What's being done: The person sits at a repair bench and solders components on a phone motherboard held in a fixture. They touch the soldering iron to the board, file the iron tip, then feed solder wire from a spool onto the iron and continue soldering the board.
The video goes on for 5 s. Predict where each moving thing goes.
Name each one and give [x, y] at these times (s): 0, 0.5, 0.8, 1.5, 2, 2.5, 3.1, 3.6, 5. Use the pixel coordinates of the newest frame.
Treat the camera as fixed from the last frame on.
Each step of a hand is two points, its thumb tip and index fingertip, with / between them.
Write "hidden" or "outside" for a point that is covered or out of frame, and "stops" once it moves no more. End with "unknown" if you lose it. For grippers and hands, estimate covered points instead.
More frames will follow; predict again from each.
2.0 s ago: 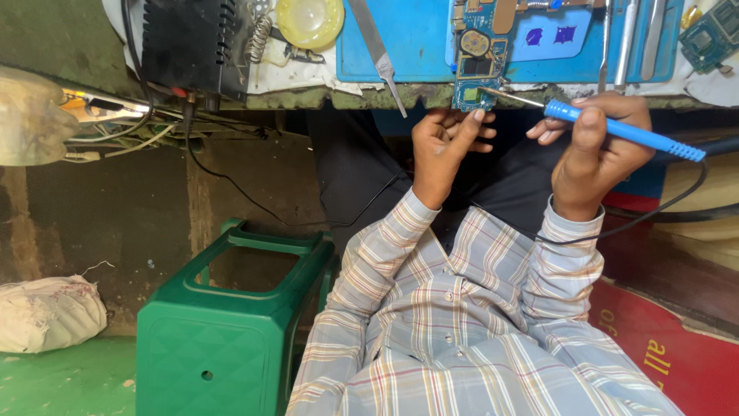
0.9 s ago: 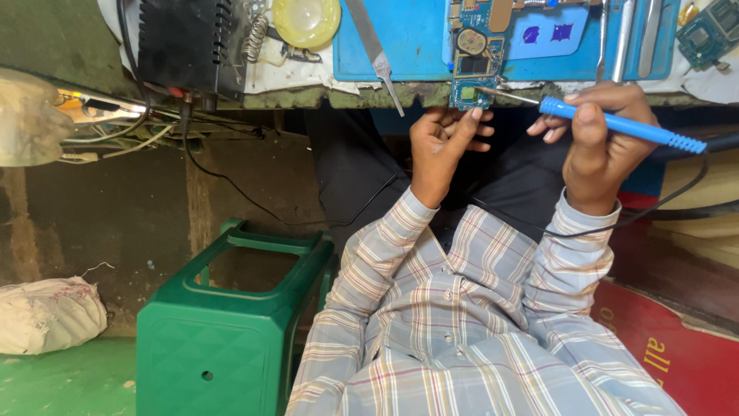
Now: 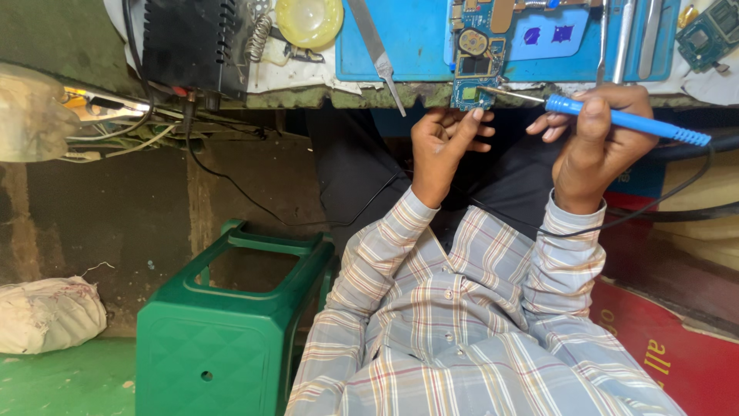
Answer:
blue soldering iron: [595, 113] [597, 107] [606, 102] [620, 99] [622, 110] [602, 117] [603, 120] [601, 119] [354, 27]
left hand: [475, 115]/[478, 107] [475, 115]/[478, 106] [475, 115]/[478, 107] [483, 110]/[491, 105] [473, 119]/[474, 109] [454, 109]/[458, 106] [449, 106]/[450, 101] [448, 104]/[446, 94] [407, 91]/[418, 89]
right hand: [600, 105]/[586, 108] [609, 96]/[591, 105] [629, 88]/[603, 101] [664, 99]/[610, 107] [652, 108]/[618, 115] [620, 114]/[606, 120] [619, 113]/[605, 121] [616, 113]/[604, 119] [347, 30]/[344, 18]

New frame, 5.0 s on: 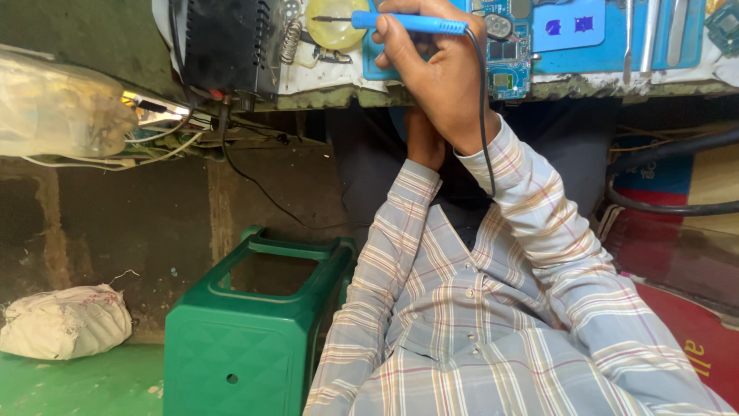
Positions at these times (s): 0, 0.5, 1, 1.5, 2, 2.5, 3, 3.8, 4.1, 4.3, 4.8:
blue soldering iron: [390, 22] [544, 30] [676, 71] [641, 181] [677, 23] [661, 23] [649, 29] [639, 41] [641, 42] [642, 44] [635, 42]
left hand: [429, 90]/[440, 88] [419, 91]/[428, 82] [435, 88]/[444, 82] [467, 106]/[474, 104] [464, 106]/[469, 105] [452, 108]/[461, 107] [470, 107]/[476, 105] [475, 103]/[486, 106] stops
right hand: [384, 25]/[380, 14] [583, 43]/[563, 31] [719, 70]/[671, 74] [669, 205]/[653, 172] [716, 19]/[671, 28] [695, 5]/[656, 24] [673, 5]/[641, 29] [655, 17]/[623, 40] [658, 17]/[634, 36] [661, 19]/[634, 35] [653, 20]/[630, 38]

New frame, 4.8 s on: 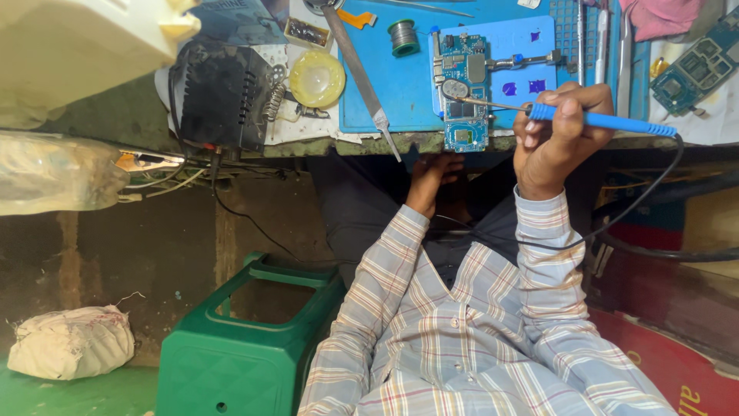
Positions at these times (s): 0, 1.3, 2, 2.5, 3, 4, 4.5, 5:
blue soldering iron: [561, 114] [523, 174] [511, 163] stops
flat metal file: [361, 83] [361, 83] [361, 83] [361, 83] [361, 85] [408, 123] [561, 199] [552, 160]
left hand: [448, 150]/[458, 152] [522, 184]/[533, 163] [510, 169]/[522, 167] [503, 171]/[513, 181] [501, 171]/[510, 179] [499, 172]/[505, 176] [502, 168]/[508, 174] [504, 168]/[509, 175]
right hand: [570, 99]/[560, 109] [605, 193]/[602, 182] [616, 125]/[628, 117] [374, 204]/[373, 171] [370, 138]/[372, 106] [418, 178]/[427, 143] [563, 215]/[555, 221] [564, 178]/[552, 187]

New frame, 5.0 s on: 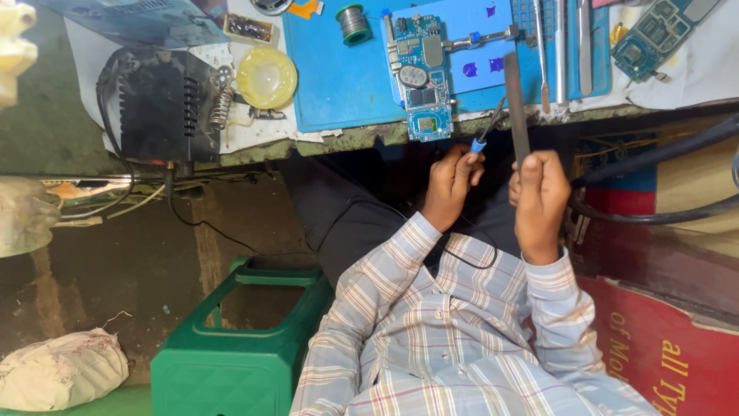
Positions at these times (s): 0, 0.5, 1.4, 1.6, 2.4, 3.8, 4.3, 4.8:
flat metal file: [521, 139] [519, 160] [530, 179] [524, 171] [528, 165] [530, 165] [549, 138] [541, 148]
left hand: [472, 153]/[478, 159] [473, 153]/[479, 159] [482, 160]/[473, 160] [482, 162]/[471, 161] [489, 163]/[470, 163] [491, 166]/[468, 166] [488, 160]/[470, 160] [479, 147]/[464, 145]
right hand: [532, 158]/[521, 169] [528, 174]/[520, 183] [532, 197]/[526, 205] [526, 191]/[523, 199] [530, 183]/[528, 193] [535, 183]/[527, 196] [564, 161]/[549, 179] [557, 168]/[548, 184]

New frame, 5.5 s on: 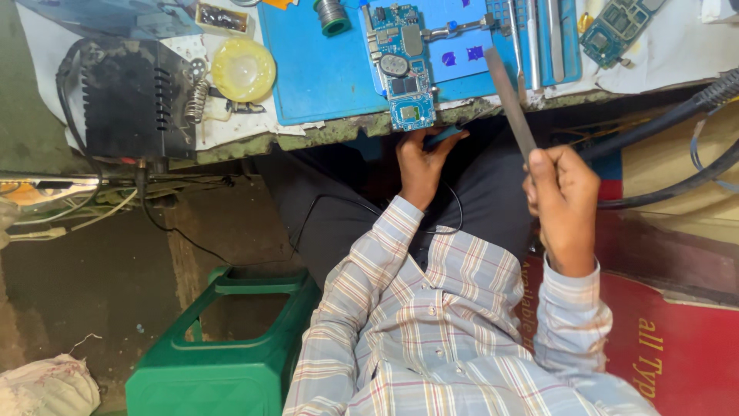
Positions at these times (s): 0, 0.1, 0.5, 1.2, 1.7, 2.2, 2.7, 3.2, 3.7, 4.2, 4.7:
flat metal file: [522, 136] [526, 119] [515, 155] [511, 151] [529, 121] [502, 106] [507, 146] [544, 121] [514, 87] [512, 141] [528, 129]
right hand: [537, 154]/[531, 171] [540, 145]/[535, 162] [522, 172]/[521, 188] [517, 165]/[519, 176] [528, 142]/[525, 154] [509, 128]/[512, 141] [512, 159]/[515, 170] [544, 143]/[539, 154] [517, 114]/[514, 129] [516, 154]/[519, 165] [530, 146]/[530, 158]

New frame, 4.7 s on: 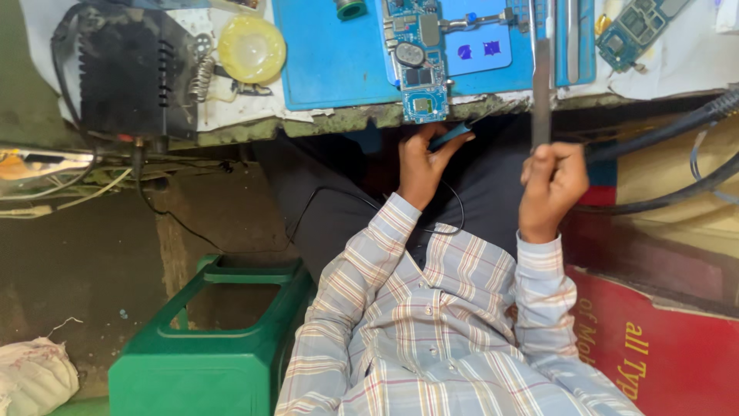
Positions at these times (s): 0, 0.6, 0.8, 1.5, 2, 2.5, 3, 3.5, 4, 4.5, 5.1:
flat metal file: [542, 128] [551, 88] [545, 132] [530, 142] [546, 101] [517, 111] [528, 139] [529, 139] [535, 140] [522, 131] [526, 132]
left hand: [466, 135]/[451, 140] [468, 139]/[448, 146] [468, 138]/[449, 144] [461, 138]/[445, 143] [458, 139]/[445, 140] [456, 140]/[444, 135] [454, 139]/[445, 136] [450, 139]/[444, 135] stops
right hand: [543, 145]/[542, 158] [553, 114]/[547, 128] [548, 151]/[545, 164] [533, 159]/[533, 169] [548, 128]/[541, 142] [527, 128]/[527, 143] [533, 155]/[532, 166] [534, 157]/[533, 169] [534, 156]/[532, 168] [527, 145]/[533, 158] [530, 147]/[533, 162]

